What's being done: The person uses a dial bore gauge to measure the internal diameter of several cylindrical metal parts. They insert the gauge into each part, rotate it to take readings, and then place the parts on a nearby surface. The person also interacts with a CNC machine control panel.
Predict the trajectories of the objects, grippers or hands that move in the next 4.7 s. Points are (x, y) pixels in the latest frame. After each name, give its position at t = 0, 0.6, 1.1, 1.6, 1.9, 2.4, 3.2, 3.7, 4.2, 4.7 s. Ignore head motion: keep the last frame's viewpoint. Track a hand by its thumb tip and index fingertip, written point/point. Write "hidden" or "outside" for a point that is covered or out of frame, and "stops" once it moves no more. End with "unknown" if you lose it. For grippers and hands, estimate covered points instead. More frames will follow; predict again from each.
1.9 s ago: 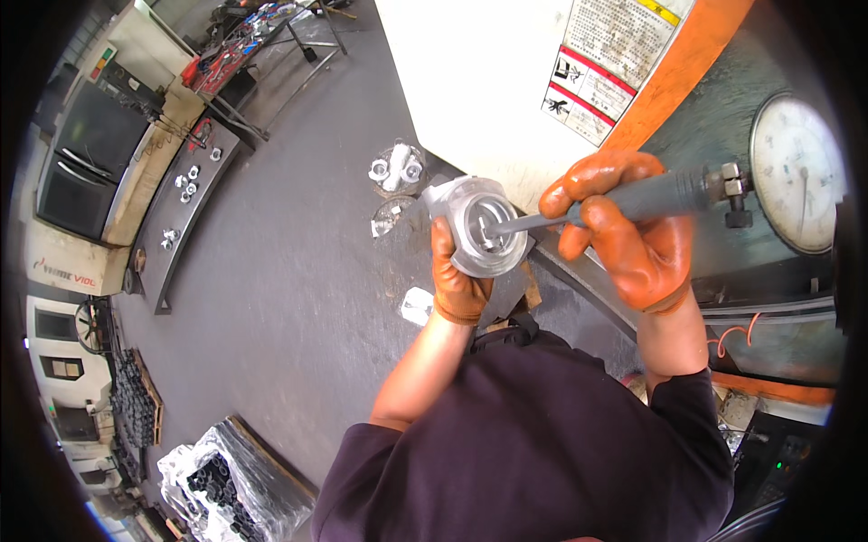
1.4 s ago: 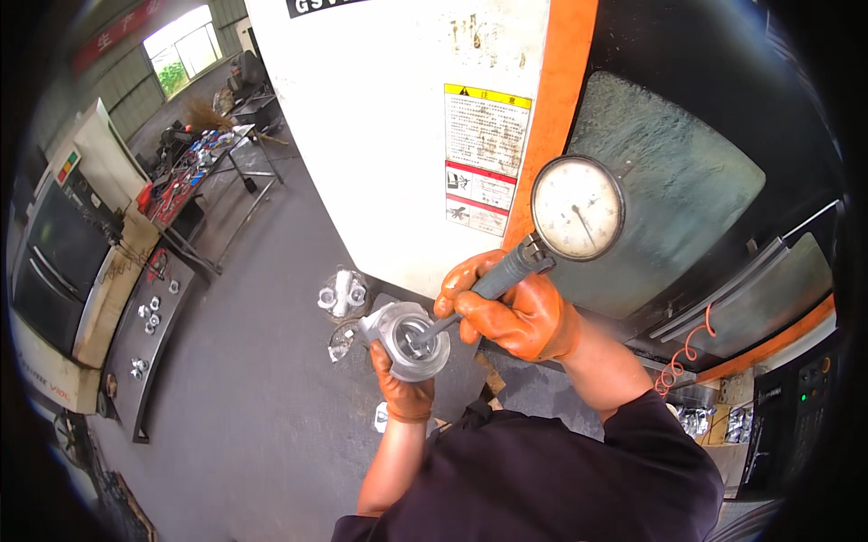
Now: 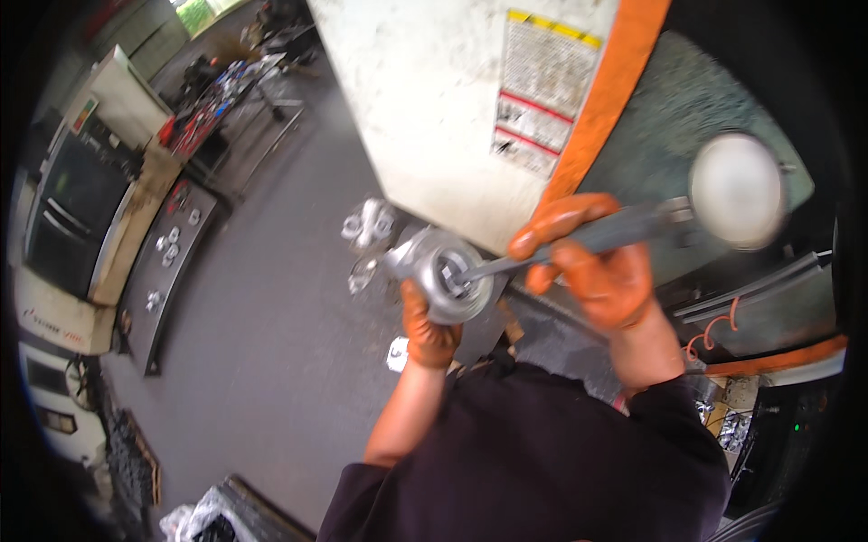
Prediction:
dial bore gauge: (617, 229) (626, 258) (638, 254) (619, 246) (623, 246) (624, 244) (626, 237) (634, 230) (672, 195) (648, 241)
cylindrical metal part: (442, 274) (418, 277) (411, 280) (408, 279) (409, 281) (412, 278) (414, 273) (437, 286) (430, 298) (328, 307)
left hand: (401, 282)/(425, 252) (427, 318)/(394, 242) (421, 320)/(382, 247) (407, 313)/(382, 246) (412, 320)/(382, 243) (419, 315)/(379, 242) (415, 310)/(386, 237) (466, 333)/(421, 244) (408, 323)/(415, 270) (346, 309)/(297, 297)
right hand: (565, 247)/(550, 230) (599, 268)/(572, 232) (598, 273)/(571, 226) (572, 256)/(556, 243) (576, 253)/(558, 242) (578, 255)/(563, 238) (580, 247)/(571, 226) (602, 238)/(580, 207) (707, 188)/(660, 164) (649, 240)/(626, 227)

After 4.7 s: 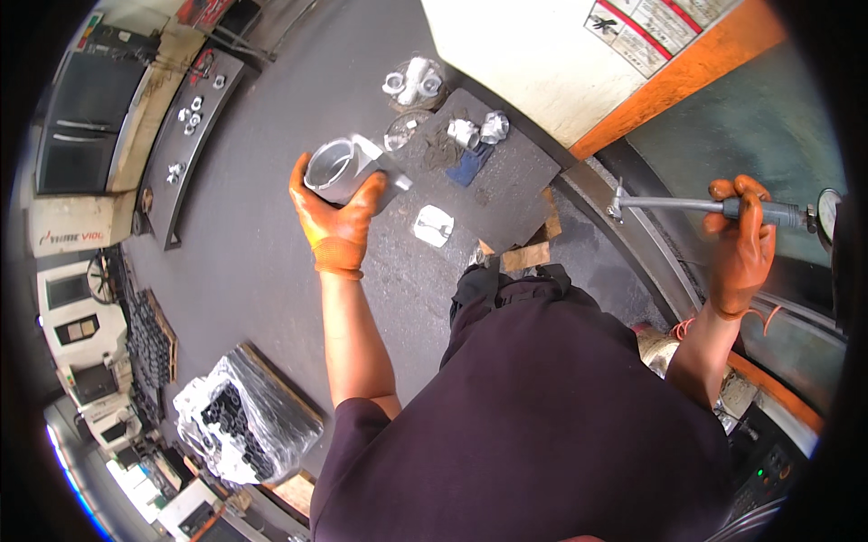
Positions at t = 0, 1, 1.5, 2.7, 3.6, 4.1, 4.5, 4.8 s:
dial bore gauge: (753, 210) (673, 182) (776, 261) (795, 264) (764, 359) (786, 349) (796, 312) (808, 291)
cylindrical metal part: (353, 171) (526, 228) (607, 290) (481, 197) (506, 186) (512, 178) (535, 183) (541, 188)
left hand: (375, 176)/(316, 158) (526, 294)/(453, 165) (577, 355)/(567, 218) (504, 252)/(393, 195) (517, 256)/(424, 161) (534, 244)/(456, 147) (540, 247)/(481, 146) (543, 252)/(489, 146)
right hand: (757, 211)/(732, 179) (658, 164)/(643, 129) (782, 262)/(772, 192) (807, 286)/(806, 241) (745, 448)/(770, 387) (735, 404)/(752, 289) (732, 324)/(738, 241) (750, 300)/(757, 229)

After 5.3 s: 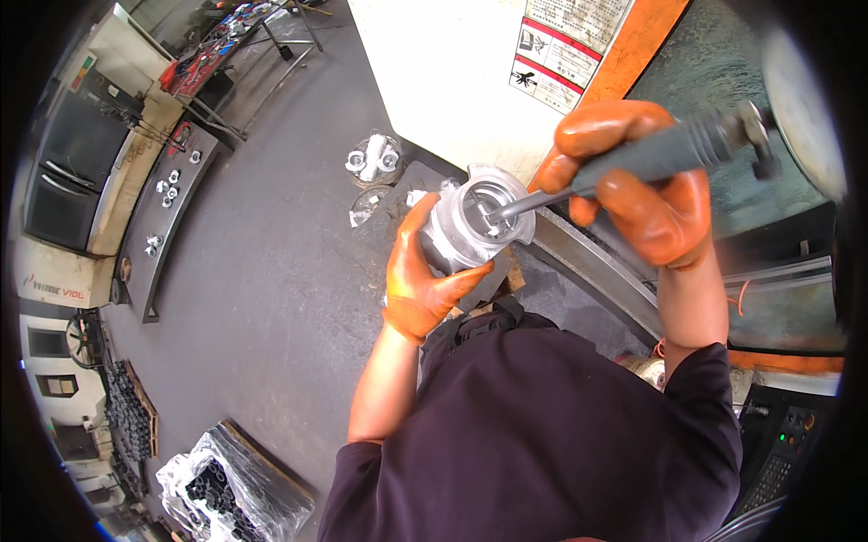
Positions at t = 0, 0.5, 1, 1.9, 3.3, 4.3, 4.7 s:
dial bore gauge: (651, 159) (663, 254) (639, 206) (626, 154) (644, 155) (651, 159) (649, 165)
left hand: (490, 267)/(433, 200) (480, 283)/(414, 217) (487, 274)/(424, 206) (486, 263)/(437, 204) unknown
right hand: (603, 181)/(578, 130) (676, 359)/(638, 246) (663, 290)/(614, 197) (582, 170)/(560, 169) (596, 177)/(576, 146) (597, 183)/(578, 149) (593, 189)/(569, 153)

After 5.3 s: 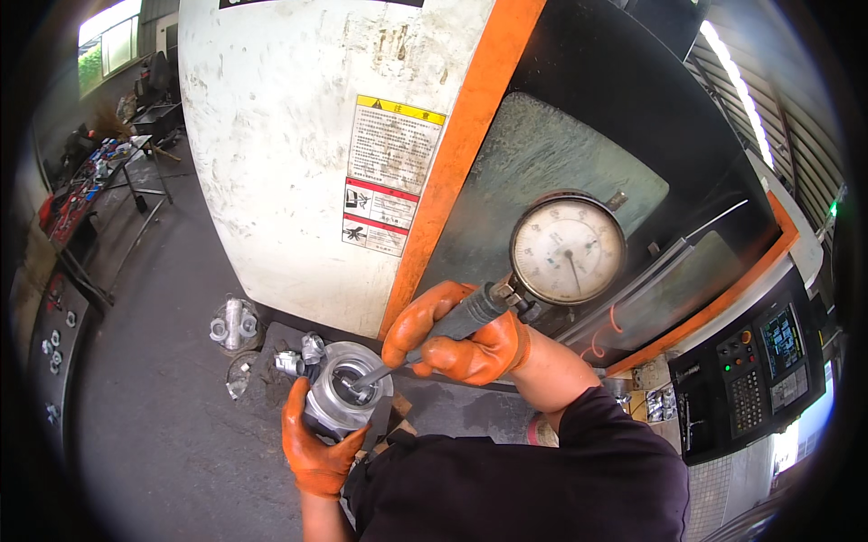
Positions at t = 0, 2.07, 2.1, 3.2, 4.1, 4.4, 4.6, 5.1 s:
dial bore gauge: (468, 316) (548, 320) (549, 332) (477, 378) (477, 328) (475, 329) (474, 328) (480, 322)
cylindrical metal part: (347, 390) (310, 434) (309, 430) (313, 428) (324, 409) (327, 406) stops
left hand: (365, 425)/(303, 384) (248, 419)/(289, 370) (249, 414)/(288, 371) (253, 412)/(289, 370) (248, 404)/(274, 364) stops
right hand: (429, 361)/(404, 337) (604, 309)/(568, 292) (606, 327)/(569, 308) (454, 388)/(448, 360) (434, 358)/(417, 350) (442, 354)/(417, 340) (443, 351)/(415, 339) (450, 344)/(423, 335)

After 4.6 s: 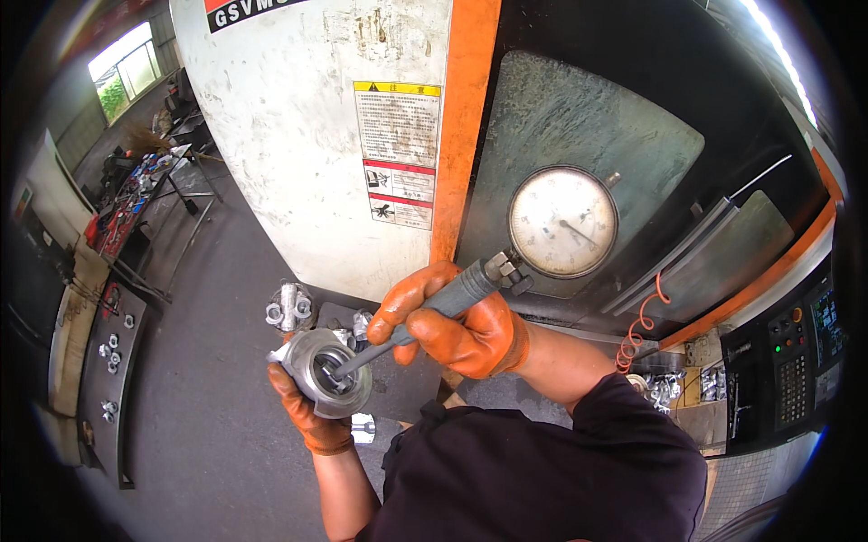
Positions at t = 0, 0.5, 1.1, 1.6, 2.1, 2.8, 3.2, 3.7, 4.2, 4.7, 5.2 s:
dial bore gauge: (456, 297) (461, 291) (462, 293) (512, 233) (508, 341) (476, 447) (425, 495) (301, 473) (174, 417) (111, 383) (100, 394)
cylindrical metal part: (323, 371) (323, 368) (322, 369) (310, 366) (374, 391) (383, 354) (393, 361) (393, 361) (393, 361) hidden hidden
left hand: (269, 371)/(296, 334) (271, 371)/(297, 333) (267, 374)/(293, 333) (281, 355)/(308, 320) (376, 377)/(363, 389) (385, 359)/(368, 354) (308, 468)/(297, 464) outside (204, 524)/(211, 532) (139, 478)/(150, 495) (114, 420)/(118, 436)
right hand: (422, 320)/(395, 308) (428, 313)/(401, 304) (425, 318)/(395, 308) (512, 216)/(474, 231) (496, 350)/(491, 346) (465, 448)/(464, 446) (412, 497)/(413, 492) (294, 477)/(295, 472) (173, 425)/(175, 421) (116, 389)/(108, 388) (101, 395)/(103, 397)

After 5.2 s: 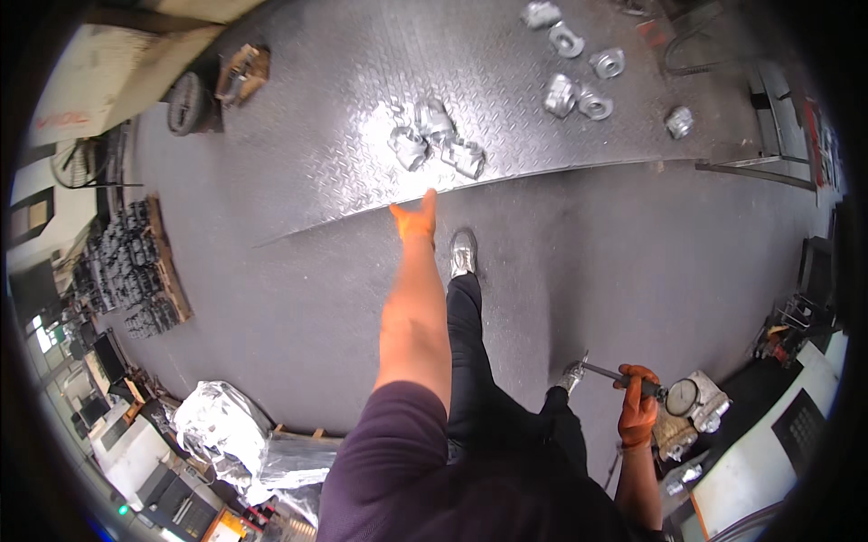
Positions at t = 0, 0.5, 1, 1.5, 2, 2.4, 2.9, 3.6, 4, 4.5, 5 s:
dial bore gauge: (642, 386) (609, 354) (704, 362) hidden hidden hidden hidden hidden hidden hidden hidden
cylindrical metal part: (408, 146) (414, 152) (401, 162) hidden outside outside outside outside outside outside hidden
left hand: (434, 193)/(388, 206) (428, 160)/(411, 173) (386, 215)/(432, 191) outside/(638, 436) outside/(646, 536) outside/(647, 537) outside/(664, 517) outside/(664, 499) outside/(667, 498) outside/(644, 539) outside
right hand: (636, 379)/(627, 373) (604, 352)/(600, 343) (706, 383)/(682, 334) unknown

